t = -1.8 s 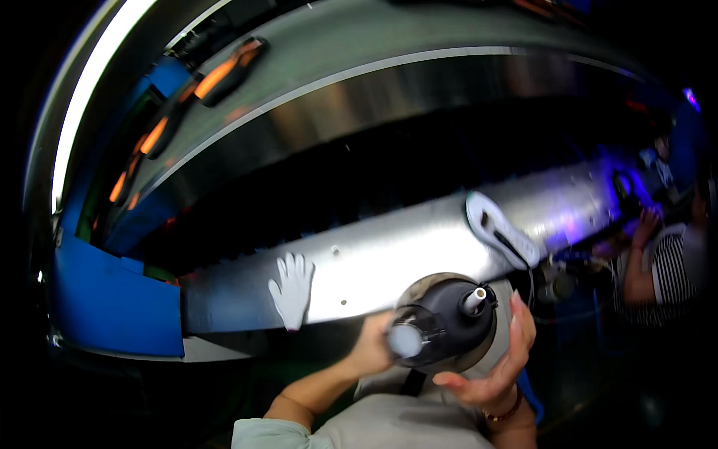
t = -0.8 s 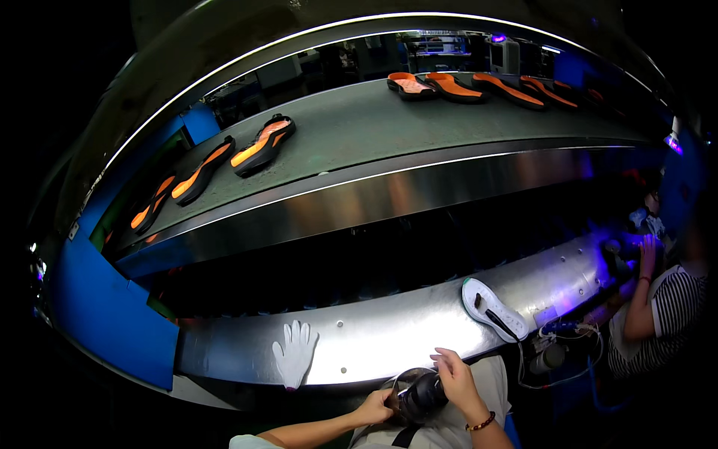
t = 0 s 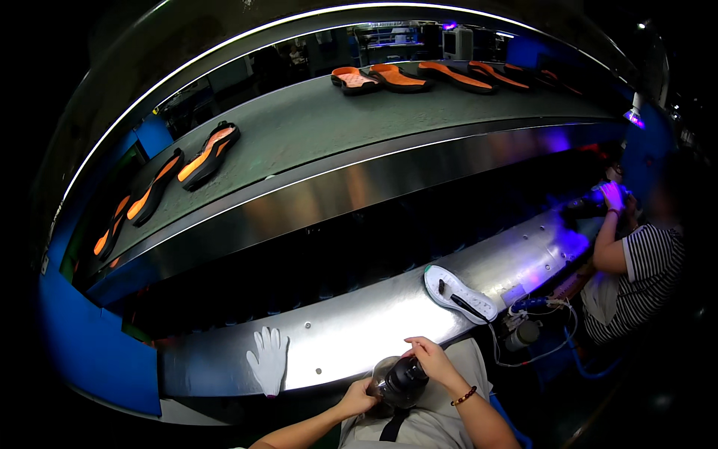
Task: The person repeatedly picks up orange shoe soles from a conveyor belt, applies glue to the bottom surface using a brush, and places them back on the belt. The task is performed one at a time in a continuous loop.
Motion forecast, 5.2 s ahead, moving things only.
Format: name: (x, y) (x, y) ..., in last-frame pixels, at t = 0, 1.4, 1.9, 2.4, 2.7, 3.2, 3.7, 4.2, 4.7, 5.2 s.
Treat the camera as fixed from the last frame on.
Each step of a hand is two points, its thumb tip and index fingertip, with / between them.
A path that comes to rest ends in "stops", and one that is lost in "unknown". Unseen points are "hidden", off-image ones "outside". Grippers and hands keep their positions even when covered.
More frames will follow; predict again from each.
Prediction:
dark translucent water bottle: (398, 381) (248, 332) (245, 329) (237, 334) stops
black glue brush with hose: (462, 302) (462, 302) (462, 302) (462, 302) (462, 302) (462, 302) (463, 293) (470, 296) (490, 306) (424, 323)
orange and black shoe sole: (355, 80) (355, 80) (355, 80) (355, 80) (355, 80) (355, 80) (335, 82) (355, 113) (359, 259) (390, 351)
left hand: (380, 398)/(381, 391) (277, 320)/(276, 316) (260, 321)/(261, 322) (260, 349)/(250, 349) (315, 363)/(308, 347) (370, 108)/(357, 90) (362, 107)/(352, 80) (359, 117)/(349, 117) (300, 336)/(346, 300) (344, 319)/(391, 310)
right hand: (412, 344)/(405, 342) (437, 371)/(446, 356) (439, 372)/(447, 358) (485, 335)/(473, 337) (507, 330)/(483, 335) (501, 335)/(490, 335) (476, 294)/(474, 288) (465, 295)/(463, 291) (489, 307)/(490, 299) (428, 325)/(423, 316)

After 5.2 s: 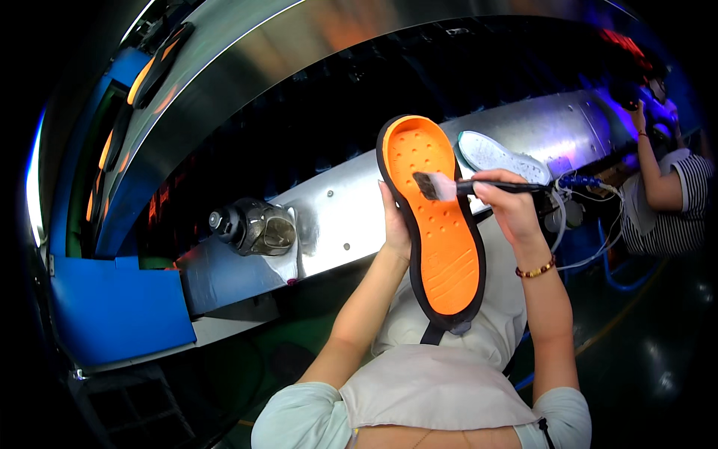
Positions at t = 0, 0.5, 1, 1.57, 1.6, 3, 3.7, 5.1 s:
black glue brush with hose: (477, 186) (481, 160) (480, 214) (486, 243) (487, 241) (492, 241) (484, 249) (536, 255)
orange and black shoe sole: (433, 221) (450, 227) (424, 222) (418, 212) (416, 208) (417, 140) (436, 133) (450, 236)
left hand: (376, 183)/(433, 170) (400, 187)/(452, 179) (361, 182)/(418, 167) (352, 182)/(409, 158) (348, 180)/(403, 153) (316, 185)/(401, 136) (364, 174)/(406, 147) (399, 197)/(422, 214)
right hand: (482, 190)/(475, 177) (468, 162)/(465, 153) (477, 223)/(472, 210) (473, 259)/(465, 243) (477, 246)/(469, 231) (505, 244)/(497, 229) (486, 254)/(480, 241) (524, 271)/(516, 259)

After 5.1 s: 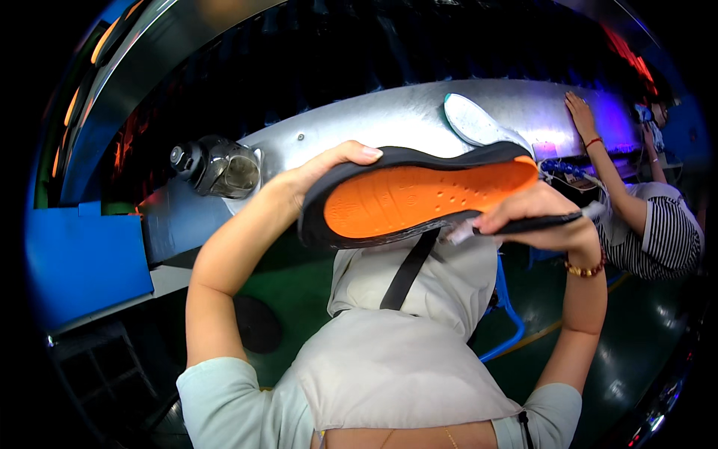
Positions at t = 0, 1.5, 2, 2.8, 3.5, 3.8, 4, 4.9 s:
black glue brush with hose: (514, 226) (469, 201) (479, 199) (466, 226) (506, 254) (516, 224) (520, 218) (507, 158)
orange and black shoe sole: (421, 195) (370, 106) (365, 91) (461, 141) (425, 206) (417, 200) (408, 191) outside
left hand: (372, 140)/(395, 164) (300, 107)/(352, 71) (278, 88)/(339, 49) (398, 132)/(432, 150) (395, 161)/(407, 189) (361, 159)/(380, 184) (354, 160)/(381, 178) outside
right hand: (500, 241)/(493, 226) (456, 212)/(452, 197) (472, 226)/(470, 205) (460, 239)/(455, 222) (497, 260)/(489, 252) (507, 241)/(502, 228) (513, 232)/(505, 215) (519, 164)/(513, 155)

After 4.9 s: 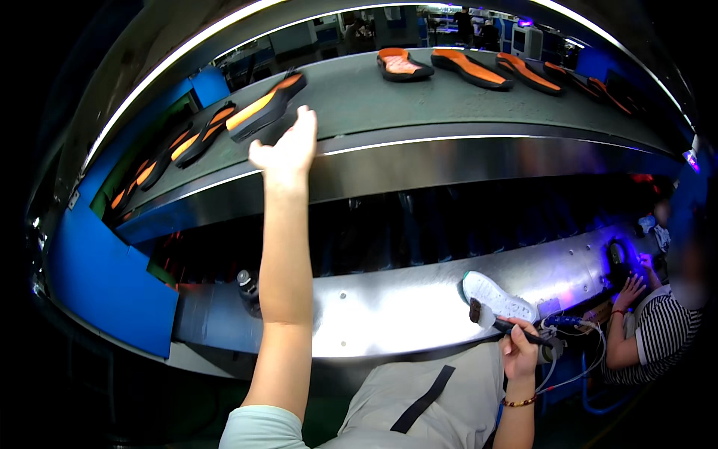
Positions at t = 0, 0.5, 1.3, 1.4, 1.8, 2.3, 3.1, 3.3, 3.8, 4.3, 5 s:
black glue brush with hose: (507, 326) (510, 353) (532, 328) (522, 330) (471, 301) (462, 348) (458, 370) (471, 359) (480, 375) (440, 380) (448, 368)
orange and black shoe sole: (403, 65) (405, 61) (386, 264) (408, 320) (440, 341) (418, 337) (407, 305) (407, 298) (411, 284) (431, 280) (444, 280)
left hand: (267, 130)/(301, 110) (421, 85)/(414, 75) (309, 312)/(361, 285) (339, 304)/(393, 296) (393, 302)/(443, 305) (368, 298)/(416, 293) (352, 268)/(394, 252) (344, 257)/(390, 240) (345, 231)/(402, 226) (364, 310)/(400, 291) (375, 297)/(409, 286)
right hand: (517, 329)/(513, 322) (519, 355)/(519, 347) (538, 331)/(537, 321) (529, 333)/(525, 322) (464, 303)/(463, 293) (455, 356)/(454, 348) (454, 377)/(451, 367) (466, 376)/(465, 363) (477, 383)/(473, 370) (440, 386)/(442, 372) (450, 376)/(448, 363)

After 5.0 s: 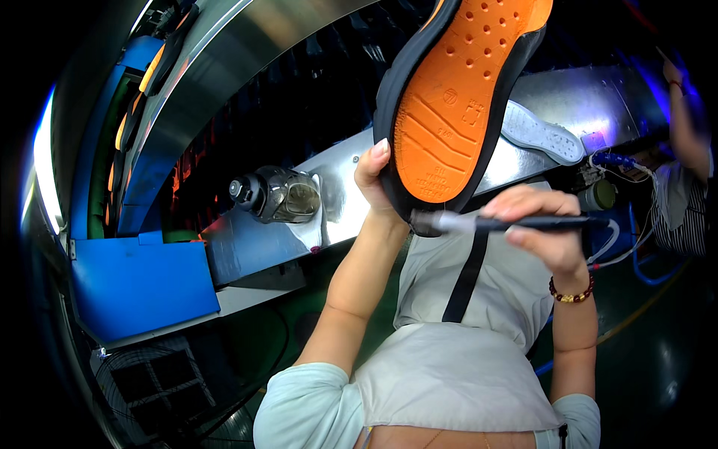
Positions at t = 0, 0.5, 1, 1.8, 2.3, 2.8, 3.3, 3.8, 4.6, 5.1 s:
black glue brush with hose: (497, 223) (520, 239) (541, 228) (526, 171) (482, 191) (516, 160) (526, 223) (531, 239) (531, 252) (529, 240)
orange and black shoe sole: (458, 95) (499, 167) (480, 200) (473, 192) (465, 188) (466, 171) (411, 140) (394, 116) (503, 167) (477, 211)
left hand: (372, 146)/(414, 118) (442, 130)/(470, 142) (431, 162)/(453, 177) (420, 134)/(487, 148) (418, 139)/(475, 146) (395, 133)/(462, 123) (334, 132)/(394, 85) (303, 116)/(388, 50) (458, 150)/(479, 168) (466, 176)/(469, 198)
right hand: (501, 234)/(497, 217) (513, 248)/(505, 240) (537, 241)/(531, 232) (522, 175)/(518, 161) (480, 186)/(480, 177) (509, 178)/(506, 161) (512, 233)/(506, 215) (525, 247)/(520, 231) (518, 268)/(510, 255) (526, 254)/(517, 247)

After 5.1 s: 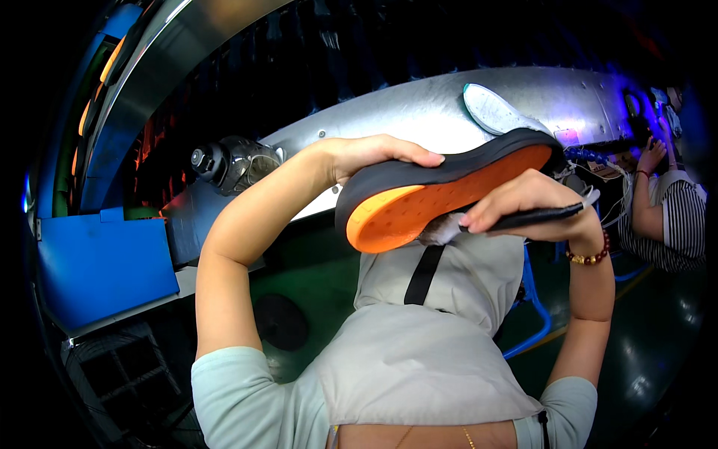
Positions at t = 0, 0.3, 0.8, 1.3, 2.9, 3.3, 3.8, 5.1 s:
black glue brush with hose: (501, 221) (501, 216) (520, 181) (536, 167) (529, 172) (484, 106) (498, 151) (497, 204)
orange and black shoe sole: (449, 189) (432, 183) (433, 158) (378, 67) (146, 13) stops
orange and black shoe sole: hidden hidden hidden hidden (415, 151) (444, 164) (428, 162) (373, 93)
left hand: (439, 153)/(440, 176) (409, 151)/(416, 174) (376, 139)/(404, 152) (293, 102)/(337, 95) (350, 122)/(416, 106) (397, 122)/(453, 122) (365, 121)/(431, 110) (286, 73)/(348, 35)
right hand: (498, 236)/(489, 227) (506, 229)/(498, 216) (519, 202)/(509, 175) (536, 171)/(529, 155) (541, 176)/(539, 156) (471, 111)/(470, 99) (486, 164)/(484, 147) (489, 224)/(487, 208)

